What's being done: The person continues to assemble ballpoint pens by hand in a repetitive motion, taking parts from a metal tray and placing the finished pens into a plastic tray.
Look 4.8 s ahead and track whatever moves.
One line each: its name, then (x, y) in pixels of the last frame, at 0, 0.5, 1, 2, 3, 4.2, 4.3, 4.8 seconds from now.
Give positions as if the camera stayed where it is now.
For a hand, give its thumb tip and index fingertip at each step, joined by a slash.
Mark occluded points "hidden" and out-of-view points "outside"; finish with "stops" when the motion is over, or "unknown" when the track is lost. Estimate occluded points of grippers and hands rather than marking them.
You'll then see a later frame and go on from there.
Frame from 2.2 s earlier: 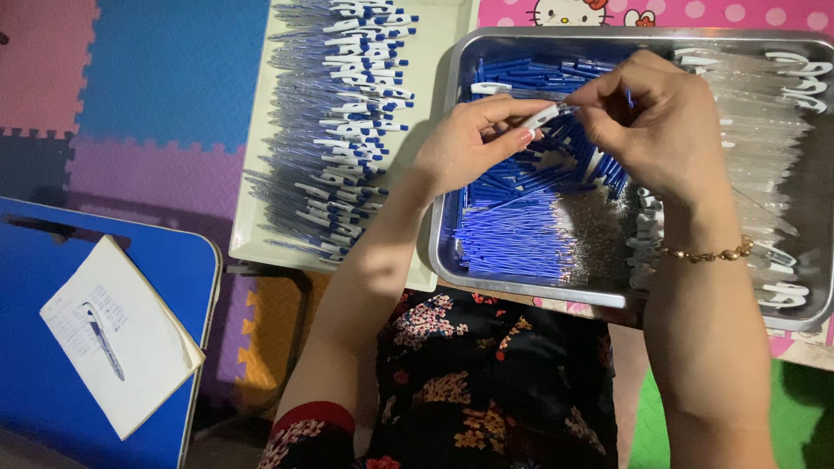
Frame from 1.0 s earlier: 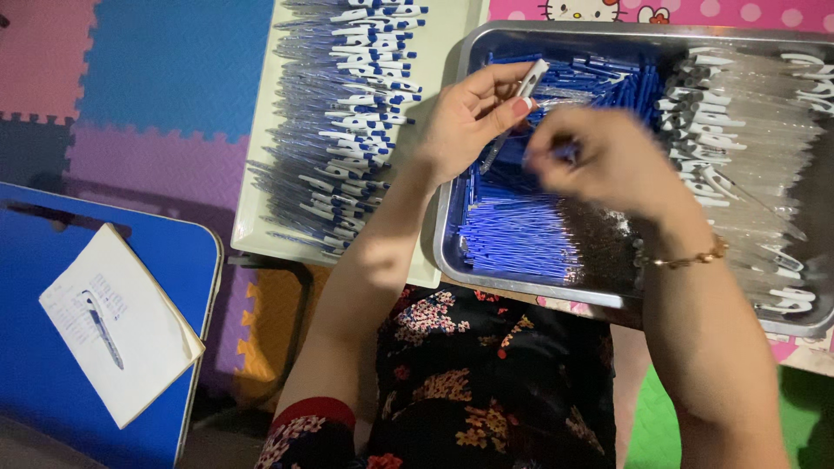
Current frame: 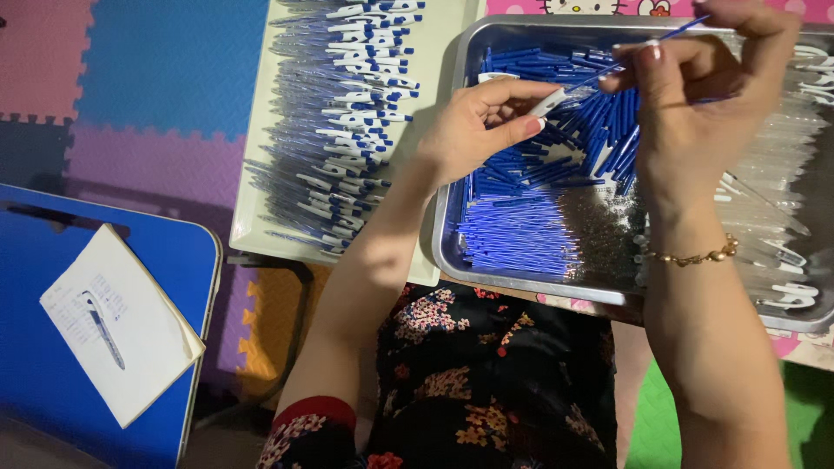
clear pen barrel with white clip: (532, 116) (509, 108) (525, 106) (535, 113) (547, 103) stops
thin blue ink refill: (706, 100) hidden hidden hidden (682, 82) stops
blue pen plunger: hidden hidden hidden (582, 73) (604, 59) hidden hidden hidden
left hand: (537, 123)/(555, 91) (522, 103)/(530, 63) (528, 119)/(542, 77) (538, 126)/(552, 91) (531, 120)/(550, 99) stops
right hand: (645, 35)/(706, 20) (502, 185)/(531, 161) (593, 78)/(601, 55) (575, 72)/(595, 70) (605, 55)/(621, 62) (614, 53)/(624, 73) stops

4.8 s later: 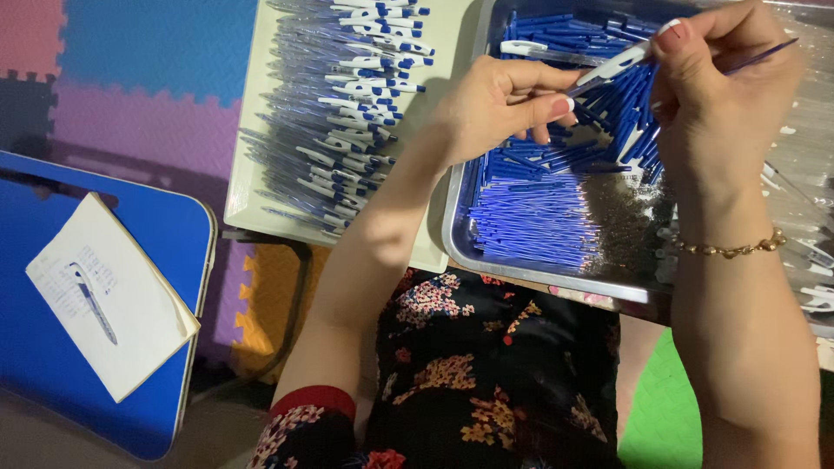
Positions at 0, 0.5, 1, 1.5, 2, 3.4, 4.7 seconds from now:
left hand: (564, 104)/(584, 77) (564, 101)/(583, 77) (562, 100)/(581, 77) (561, 106)/(582, 80) (563, 103)/(583, 79) (564, 100)/(584, 80) (357, 20)/outside
right hand: (669, 26)/(674, 51) (674, 28)/(662, 34) (673, 31)/(674, 52) (666, 34)/(670, 74) (664, 30)/(669, 67) (661, 20)/(663, 67) (660, 19)/(658, 36)

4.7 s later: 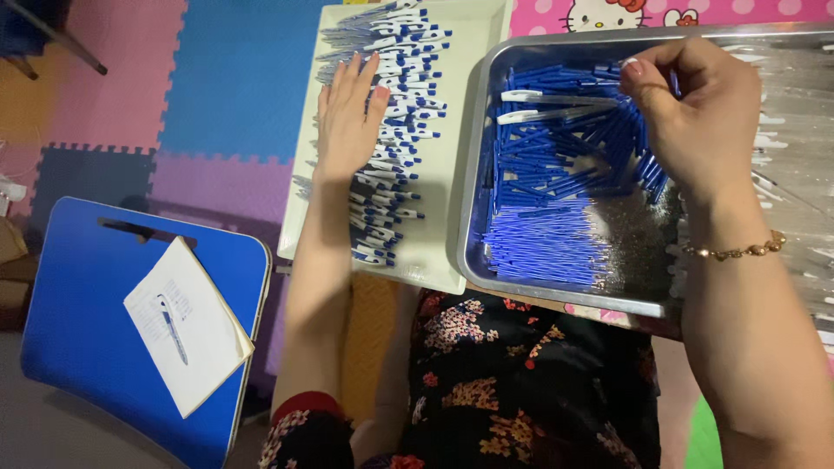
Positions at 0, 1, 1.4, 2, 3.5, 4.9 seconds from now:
clear pen barrel with white clip: (550, 113) (550, 113) (565, 83) (483, 74) (540, 125) (561, 138)
thin blue ink refill: hidden hidden hidden (544, 197) (592, 81) (673, 44)
left hand: (383, 89)/(376, 56) (516, 126)/(525, 109) (536, 99)/(539, 82) (484, 63)/(515, 37) (577, 125)/(573, 126) (572, 145)/(606, 125)
right hand: (632, 64)/(632, 77) (588, 150)/(601, 137) (583, 169)/(595, 157) (564, 215)/(558, 215) (586, 112)/(601, 116) (633, 62)/(659, 66)

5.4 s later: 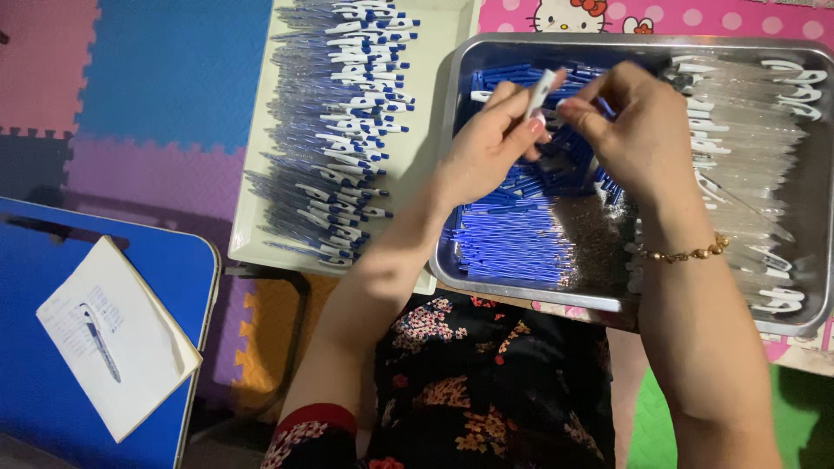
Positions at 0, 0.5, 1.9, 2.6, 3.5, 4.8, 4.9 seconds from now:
clear pen barrel with white clip: (530, 115) (515, 96) (525, 105) (536, 115) (553, 117) (556, 130) (557, 130)
thin blue ink refill: hidden hidden hidden (707, 88) (693, 90) (696, 77) (692, 77)
blue pen plunger: hidden hidden hidden (619, 71) (609, 86) hidden hidden
left hand: (539, 124)/(557, 70) (526, 102)/(532, 72) (533, 113)/(543, 76) (543, 124)/(556, 90) (543, 136)/(567, 97) (550, 149)/(568, 108) (550, 150)/(569, 108)
right hand: (560, 105)/(579, 109) (558, 138)/(561, 130) (547, 128)/(557, 125) (634, 59)/(666, 55) (630, 51)/(647, 53) (606, 84)/(625, 89) (606, 86)/(626, 88)

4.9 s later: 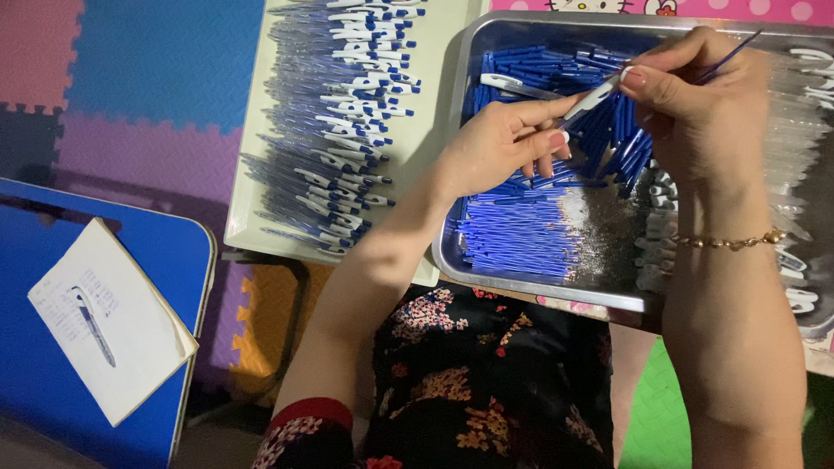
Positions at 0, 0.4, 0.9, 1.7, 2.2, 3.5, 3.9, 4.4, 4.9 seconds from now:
clear pen barrel with white clip: (569, 117) (572, 110) (575, 110) (573, 110) (571, 114) (573, 110) (564, 110) (552, 100) (339, 79)
left hand: (562, 139)/(583, 95) (563, 134)/(584, 91) (563, 136)/(586, 92) (561, 137)/(583, 94) (560, 140)/(584, 98) (563, 134)/(591, 108) (561, 114)/(594, 111) (544, 102)/(568, 97) (356, 76)/(363, 54)
right hand: (624, 71)/(646, 74) (637, 55)/(639, 60) (638, 55)/(641, 59) (637, 55)/(633, 54) (630, 61)/(637, 75) (639, 54)/(634, 55) (607, 71)/(606, 69) (591, 68)/(597, 53) (610, 63)/(612, 64)

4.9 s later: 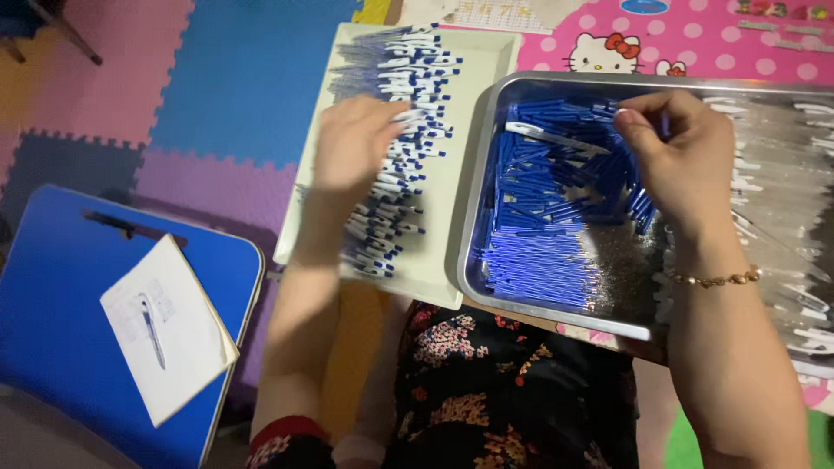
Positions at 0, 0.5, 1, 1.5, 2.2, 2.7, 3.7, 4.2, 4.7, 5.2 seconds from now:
clear pen barrel with white clip: (554, 138) (552, 136) (567, 106) (552, 115) (552, 120) (566, 141) (565, 143) (542, 111) stops
left hand: (403, 122)/(409, 105) (380, 139)/(384, 106) (552, 122)/(537, 98) (552, 128)/(564, 106) (556, 130)/(566, 112) (570, 146)/(582, 133) (569, 147)/(583, 129) (546, 119)/(557, 100) stops
right hand: (622, 116)/(624, 117) (595, 145)/(603, 139) (593, 148)/(602, 147) (573, 229)/(589, 224) (600, 206)/(603, 202) (608, 131)/(609, 125) (635, 124)/(624, 101) (575, 174)/(596, 164) (595, 161)/(606, 149) (530, 261)/(537, 254)

